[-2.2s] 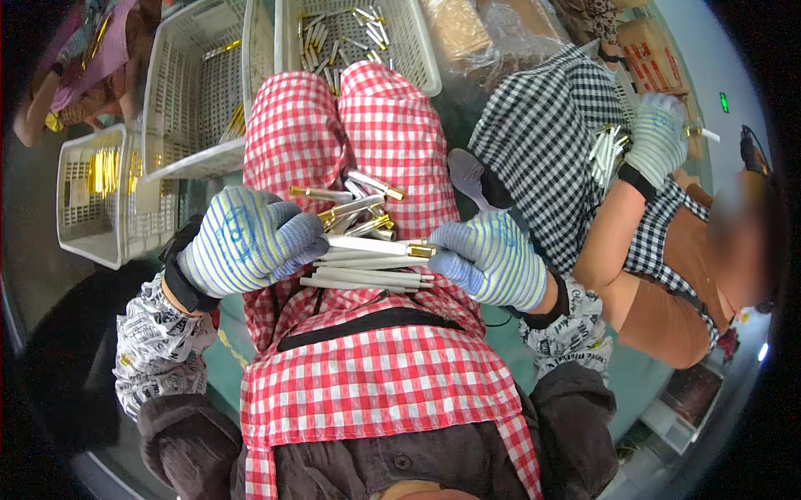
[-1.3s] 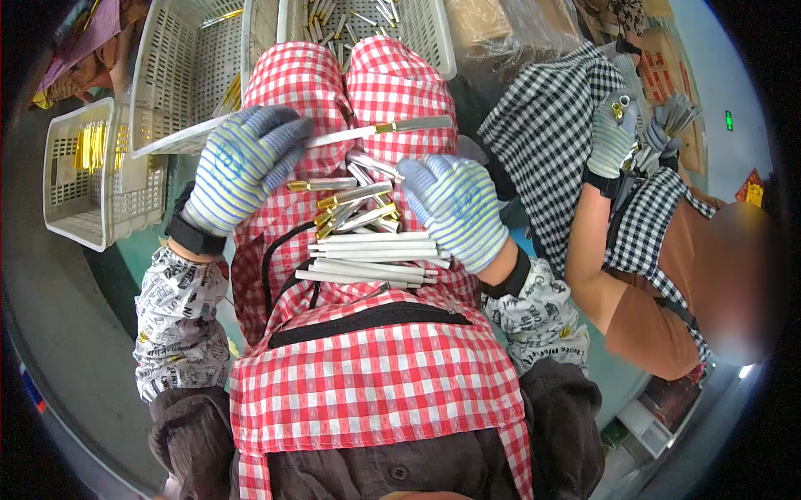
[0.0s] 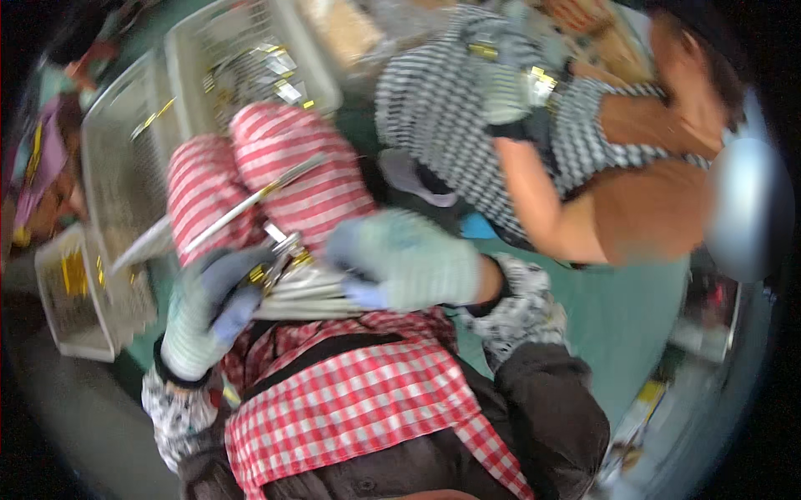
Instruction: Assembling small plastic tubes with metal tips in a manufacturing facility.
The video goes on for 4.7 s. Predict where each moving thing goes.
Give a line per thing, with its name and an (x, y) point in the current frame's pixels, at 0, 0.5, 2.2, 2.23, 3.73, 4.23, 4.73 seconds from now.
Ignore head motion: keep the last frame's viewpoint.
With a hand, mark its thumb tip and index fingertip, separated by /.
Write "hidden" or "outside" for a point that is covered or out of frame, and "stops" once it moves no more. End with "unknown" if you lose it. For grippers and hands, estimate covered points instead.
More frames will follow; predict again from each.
white plastic tube: hidden (397, 215) (124, 304) (132, 307) (218, 236) stops
gold and silver tip: (259, 274) (303, 259) (202, 269) (220, 269) (287, 189) stops
gold and silver tip: hidden hidden hidden hidden (249, 309) (233, 329) (266, 292)
left hand: (255, 295)/(260, 253) (298, 288)/(300, 239) (214, 261)/(229, 233) (215, 267)/(229, 233) (252, 317)/(244, 274) (231, 337)/(240, 313) (259, 313)/(262, 284)
right hand: (346, 283)/(337, 263) (364, 235)/(368, 207) (254, 296)/(223, 242) (250, 296)/(223, 246) (288, 319)/(274, 288) (320, 292)/(295, 288) (363, 254)/(358, 243)

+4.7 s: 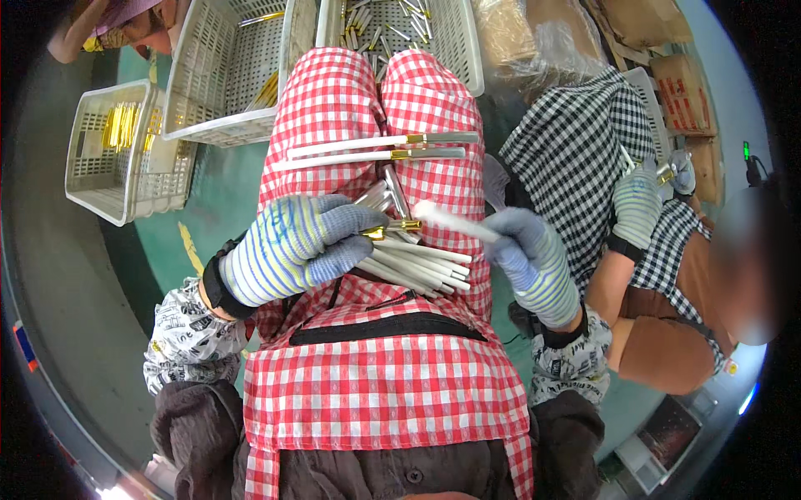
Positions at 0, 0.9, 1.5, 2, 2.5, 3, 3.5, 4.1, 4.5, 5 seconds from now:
white plastic tube: (466, 226) (517, 238) (430, 303) (492, 240) (297, 165) (345, 160) (337, 165) stops
gold and silver tip: (370, 232) (404, 248) (373, 297) (403, 249) (437, 194) (436, 159) stops
white plastic tube: hidden hidden hidden hidden hidden hidden hidden (451, 271) (440, 283) (429, 287)
gold and silver tip: hidden hidden hidden hidden hidden hidden hidden (379, 261) (375, 272) (376, 282)
left hand: (360, 251)/(373, 223) (366, 258)/(398, 228) (336, 315)/(351, 288) (403, 260)/(423, 224) (383, 203)/(398, 172) (304, 192)/(310, 179) (337, 236)/(366, 211) (359, 275)/(379, 242) (351, 286)/(372, 251) (356, 285)/(369, 259)
right hand: (485, 243)/(481, 231) (473, 258)/(460, 234) (445, 317)/(445, 296) (506, 275)/(500, 231) (435, 225)/(442, 196) (446, 180)/(466, 161) (434, 263)/(439, 245) (494, 287)/(489, 263) (470, 293)/(474, 274) (443, 289)/(447, 290)

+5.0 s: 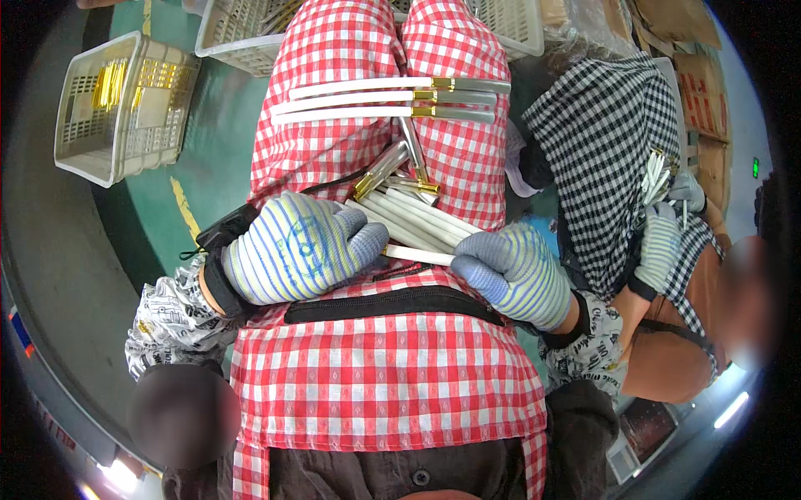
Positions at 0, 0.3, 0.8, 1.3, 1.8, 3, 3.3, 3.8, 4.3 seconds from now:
white plastic tube: (438, 259) (502, 214) (238, 130) (349, 53) (348, 71) (348, 63) stops
gold and silver tip: (378, 249) (401, 198) (406, 191) (465, 55) (446, 74) (456, 83) stops
white plastic tube: hidden hidden hidden hidden hidden (513, 235) (562, 196) (561, 237) (563, 243)
gold and silver tip: hidden hidden hidden hidden hidden hidden hidden (430, 217) (413, 216)
left hand: (356, 252)/(372, 224) (391, 225)/(403, 177) (371, 181)/(380, 158) (254, 78)/(271, 54) (298, 84)/(305, 42) (366, 171)/(376, 160) (370, 169)/(379, 160) (399, 238)/(422, 199) (397, 235)/(419, 195)
right hand: (456, 265)/(459, 264) (537, 251)/(526, 170) (415, 232)/(419, 176) (500, 72)/(500, 55) (477, 125)/(482, 78) (521, 233)/(516, 216) (539, 216)/(540, 199) (520, 249)/(513, 235) (500, 253)/(492, 234)

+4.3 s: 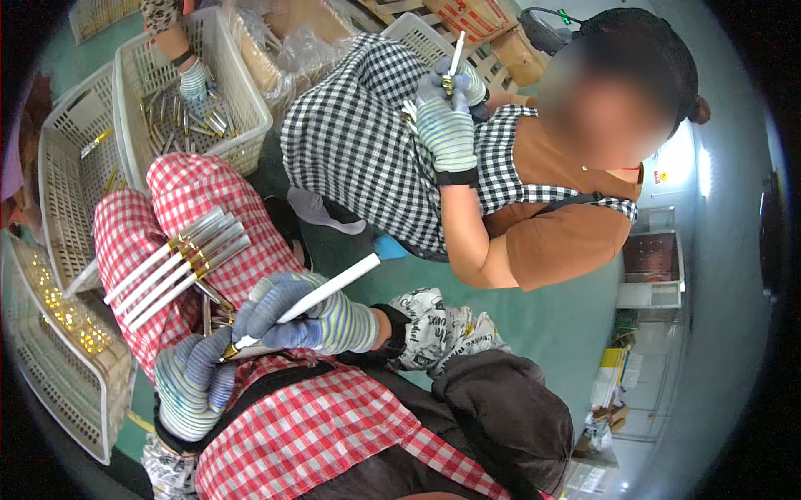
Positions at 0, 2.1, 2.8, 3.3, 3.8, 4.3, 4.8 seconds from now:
white plastic tube: (310, 300) (148, 259) (152, 274) (138, 291) stops
gold and silver tip: (229, 351) (188, 216) (193, 247) stops
white plastic tube: hidden hidden hidden hidden hidden (285, 291) (285, 317)
gold and silver tip: hidden hidden hidden hidden (194, 342) (206, 344) (221, 348)
left hand: (233, 368)/(222, 335) (106, 285)/(97, 255) (140, 288)/(140, 266) (167, 328)/(159, 297) (189, 366)/(179, 330) (199, 367)/(192, 335) (215, 368)/(211, 335)
right hand: (270, 345)/(260, 336) (205, 214)/(195, 196) (241, 270)/(222, 246) (255, 318)/(241, 306) (288, 338)/(288, 316) (324, 277)/(325, 267) (317, 307)/(314, 293)

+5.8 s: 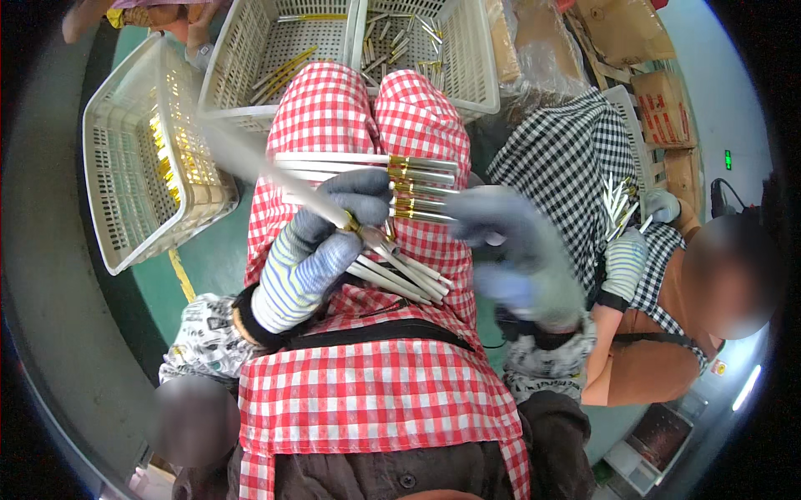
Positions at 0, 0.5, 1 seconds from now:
white plastic tube: (278, 175) (321, 151) (343, 154)
gold and silver tip: (372, 236) (434, 166) (423, 160)
left hand: (347, 246)/(377, 207) (281, 158)/(290, 130) (281, 158)/(296, 143)
right hand: (470, 283)/(459, 202) (447, 187)/(445, 148) (450, 173)/(445, 153)

